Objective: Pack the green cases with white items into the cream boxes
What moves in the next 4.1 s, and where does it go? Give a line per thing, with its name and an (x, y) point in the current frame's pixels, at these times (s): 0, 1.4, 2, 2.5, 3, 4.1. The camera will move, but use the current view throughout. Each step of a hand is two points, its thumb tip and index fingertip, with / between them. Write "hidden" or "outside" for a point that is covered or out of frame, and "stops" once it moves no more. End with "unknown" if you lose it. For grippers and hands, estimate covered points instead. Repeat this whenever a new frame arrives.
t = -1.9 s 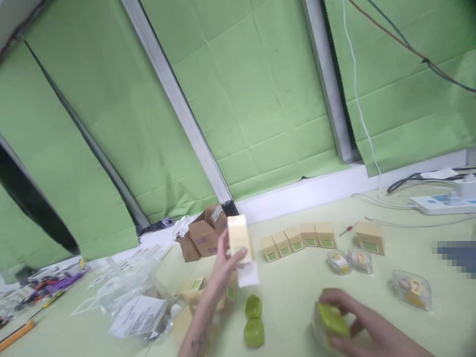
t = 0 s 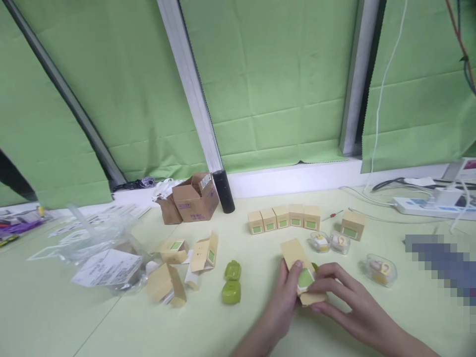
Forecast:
cream box with green label: (299, 270) (316, 314) (245, 226) (246, 222) stops
green case lid: (231, 293) (231, 293) (231, 293) (231, 293) (272, 279) (297, 266)
white egg-shaped item: (318, 241) (318, 241) (318, 241) (318, 241) hidden (348, 251)
clear plastic case: (320, 242) (320, 242) (320, 242) (320, 242) (320, 240) (355, 260)
left hand: (299, 262)/(299, 251) (322, 344)/(299, 296) (250, 233)/(242, 222) (241, 251)/(238, 247) (267, 269)/(267, 260) (286, 260)/(295, 262)
right hand: (315, 302)/(309, 292) (309, 292)/(303, 294) (320, 271)/(312, 268) (330, 259)/(318, 257) (314, 238)/(307, 228) (337, 257)/(334, 250)

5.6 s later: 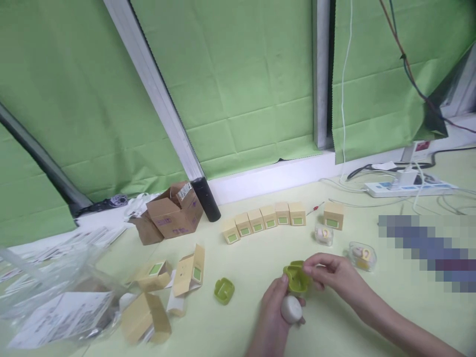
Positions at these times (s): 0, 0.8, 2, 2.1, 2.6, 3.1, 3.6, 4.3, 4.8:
green case lid: (297, 280) (300, 286) (310, 289) (314, 292) (286, 278) (274, 275) (293, 299) (298, 309) hidden
white egg-shaped item: (292, 309) (296, 312) hidden hidden (299, 303) (300, 295) (299, 288) (306, 303) (306, 306)
left hand: (284, 275)/(296, 281) (290, 277)/(298, 290) (309, 293)/(296, 297) (310, 292)/(297, 296) (275, 267)/(298, 269) (265, 267)/(297, 273) (291, 278)/(304, 275) (295, 283)/(316, 280) (294, 286)/(313, 282)
right hand: (303, 266)/(302, 273) (300, 279)/(298, 287) (308, 311)/(294, 281) (312, 309)/(297, 280) (303, 317)/(296, 274) (301, 304)/(297, 287) (304, 299)/(284, 277) (307, 309)/(279, 289) (305, 315)/(277, 287)

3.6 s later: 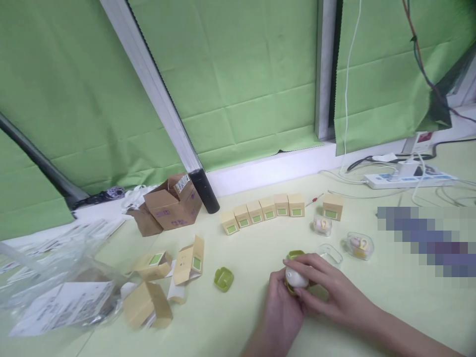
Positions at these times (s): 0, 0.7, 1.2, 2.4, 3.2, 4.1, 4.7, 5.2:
green case lid: (291, 287) (296, 296) hidden (296, 293) (332, 233) (327, 256) (327, 259) (327, 263)
white egg-shaped item: (297, 277) (303, 290) (303, 293) (297, 287) (321, 234) hidden hidden hidden
clear plastic case: (329, 255) (329, 255) (329, 255) (329, 255) (329, 255) (327, 268) (328, 269) (328, 274)
left hand: (289, 267)/(302, 264) (293, 271)/(313, 268) (291, 275)/(310, 270) (277, 263)/(301, 278) (292, 261)/(282, 248) (341, 274)/(316, 255) (340, 276)/(316, 256) (272, 279)/(249, 250)
right hand: (302, 287)/(282, 266) (304, 296)/(277, 278) (302, 301)/(276, 276) (301, 301)/(288, 281) (324, 245)/(315, 227) (325, 263)/(312, 248) (322, 265)/(311, 254) (321, 268)/(311, 251)

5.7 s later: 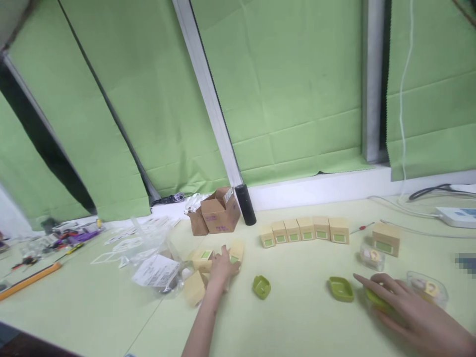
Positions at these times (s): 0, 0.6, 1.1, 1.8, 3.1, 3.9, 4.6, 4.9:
green case lid: (378, 298) (350, 248) hidden hidden hidden hidden hidden hidden
clear plastic case: (376, 311) (350, 254) hidden hidden hidden hidden hidden hidden
cream box with green label: (234, 256) (326, 280) (319, 276) (312, 272) (336, 301) (337, 306) (255, 240) (258, 237)
left hand: (240, 264)/(227, 248) (331, 301)/(308, 252) unknown
right hand: (375, 305)/(355, 277) (350, 243)/(345, 236) (352, 262)/(338, 262) (331, 320)/(318, 310) (336, 286)/(326, 281) (328, 281)/(327, 293) (340, 283)/(331, 271) (343, 297)/(329, 275)

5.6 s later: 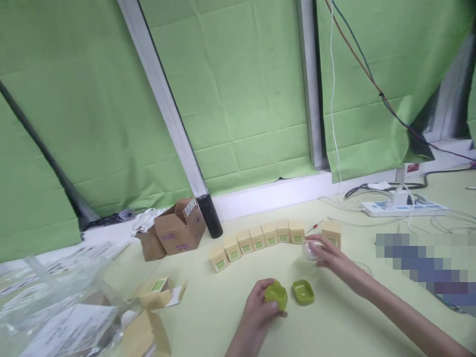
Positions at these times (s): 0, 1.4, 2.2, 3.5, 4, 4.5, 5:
green case lid: (276, 296) (284, 301) (292, 296) (298, 306) (299, 302) (297, 304) (277, 293)
pinkish-white egg-shaped item: (311, 250) hidden hidden (313, 276) (313, 276) (313, 276) (313, 280)
clear plastic case: (314, 251) hidden (327, 278) stops
left hand: (278, 306)/(274, 285) (285, 309)/(282, 286) (285, 297)/(298, 296) (292, 299)/(302, 315) (298, 309)/(300, 316) (295, 312)/(282, 312) (272, 285)/(280, 287)
right hand: (311, 247)/(303, 243) (310, 263)/(307, 261) (297, 285)/(296, 286) (297, 303)/(301, 320) (302, 295)/(303, 296) (295, 323)/(287, 292) (318, 288)/(301, 261)

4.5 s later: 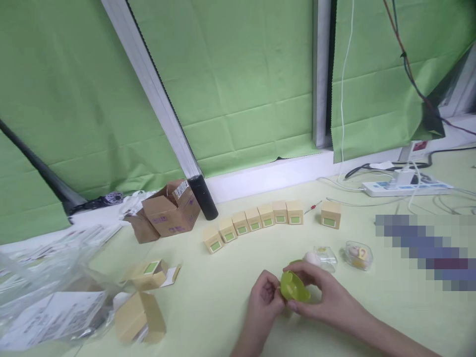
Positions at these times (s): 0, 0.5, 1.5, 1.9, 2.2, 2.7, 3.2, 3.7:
green case lid: (295, 288) (274, 275) (285, 286) (283, 297) (286, 298) (286, 301) (290, 310) (290, 314)
pinkish-white egg-shaped item: (312, 259) (312, 262) (291, 278) (288, 287) (292, 289) (293, 292) (295, 304) (292, 306)
left hand: (292, 293)/(278, 293) (268, 268)/(276, 269) (276, 275)/(288, 277) (276, 275)/(293, 277) (280, 278)/(297, 278) (281, 280)/(296, 279) (287, 298)/(291, 294) (287, 308)/(287, 297)
right hand: (292, 305)/(284, 275) (316, 269)/(299, 243) (294, 288)/(278, 264) (289, 296)/(274, 267) (289, 296)/(278, 280) (292, 299)/(279, 282) (300, 311)/(279, 302) (301, 317)/(275, 310)

